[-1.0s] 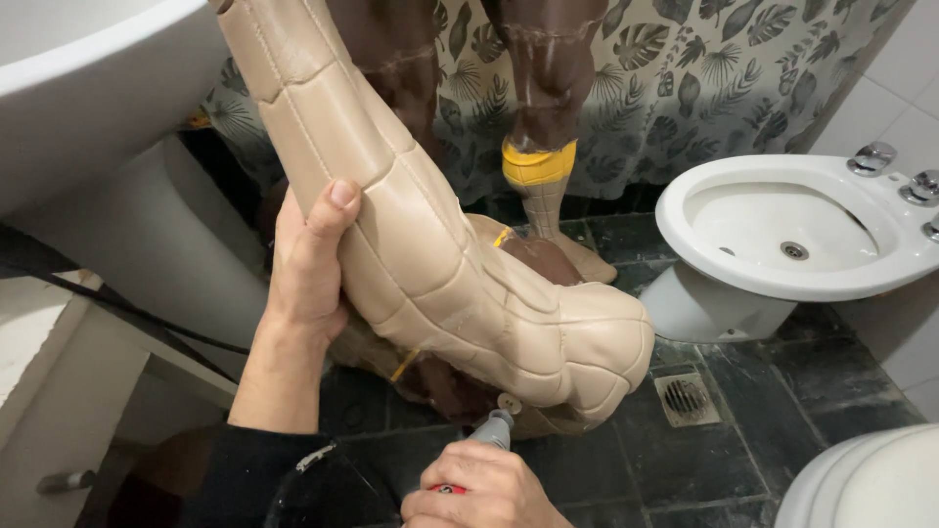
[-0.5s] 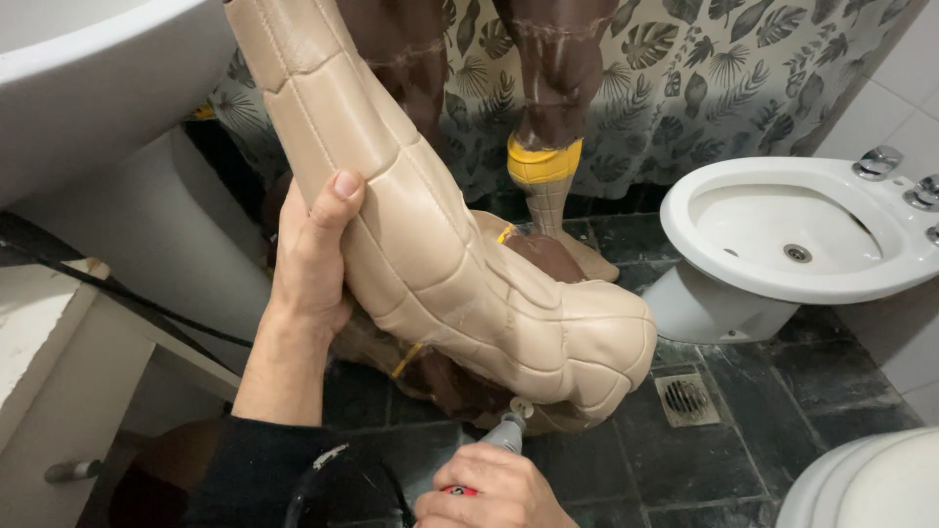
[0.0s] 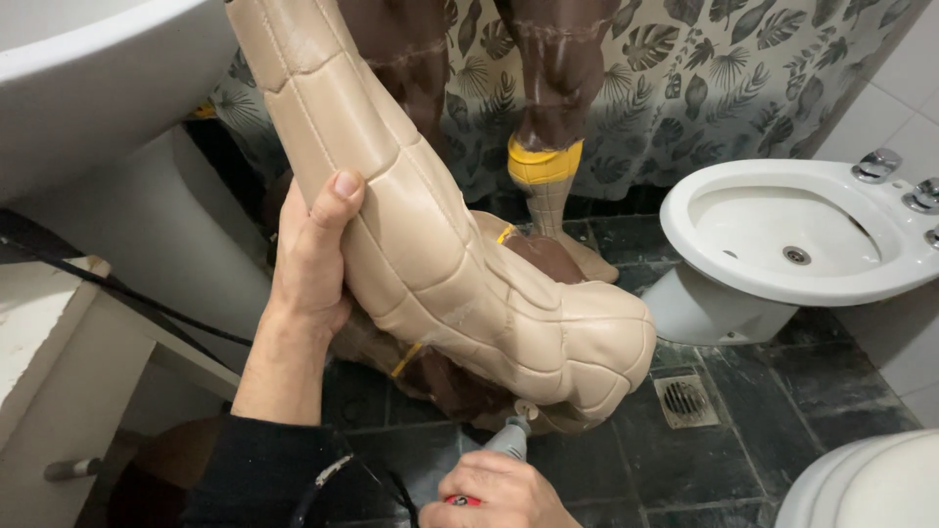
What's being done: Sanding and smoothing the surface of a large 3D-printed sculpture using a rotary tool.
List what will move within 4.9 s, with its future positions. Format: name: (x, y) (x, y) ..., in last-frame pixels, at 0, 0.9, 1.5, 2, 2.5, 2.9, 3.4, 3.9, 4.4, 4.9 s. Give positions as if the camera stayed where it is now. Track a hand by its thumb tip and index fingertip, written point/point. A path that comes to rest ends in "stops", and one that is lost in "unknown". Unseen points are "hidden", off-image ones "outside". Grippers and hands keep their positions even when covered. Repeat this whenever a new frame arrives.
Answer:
gray rotary tool: (503, 446) (503, 448) (511, 452) (510, 453) (518, 453) (534, 448) (513, 452) (527, 450) (518, 452) (539, 444)
beige segmented sculpture arm: (430, 252) (424, 249) (424, 250) (421, 250) (421, 250) (417, 252) (418, 252) (416, 253) stops
left hand: (344, 181)/(357, 138) (335, 182)/(347, 137) (336, 182)/(343, 141) (329, 181)/(341, 138) (329, 182)/(343, 137) (322, 182)/(340, 137) (324, 182)/(337, 137) (322, 184)/(337, 140) (320, 186)/(330, 143) (313, 186)/(330, 140)
right hand: (444, 525)/(432, 514) outside/(436, 518) (458, 526)/(442, 522) (454, 525)/(444, 524) (469, 527)/(451, 519) (472, 525)/(468, 514) (455, 518)/(445, 525) outside/(459, 521) (464, 527)/(449, 526) outside/(477, 515)

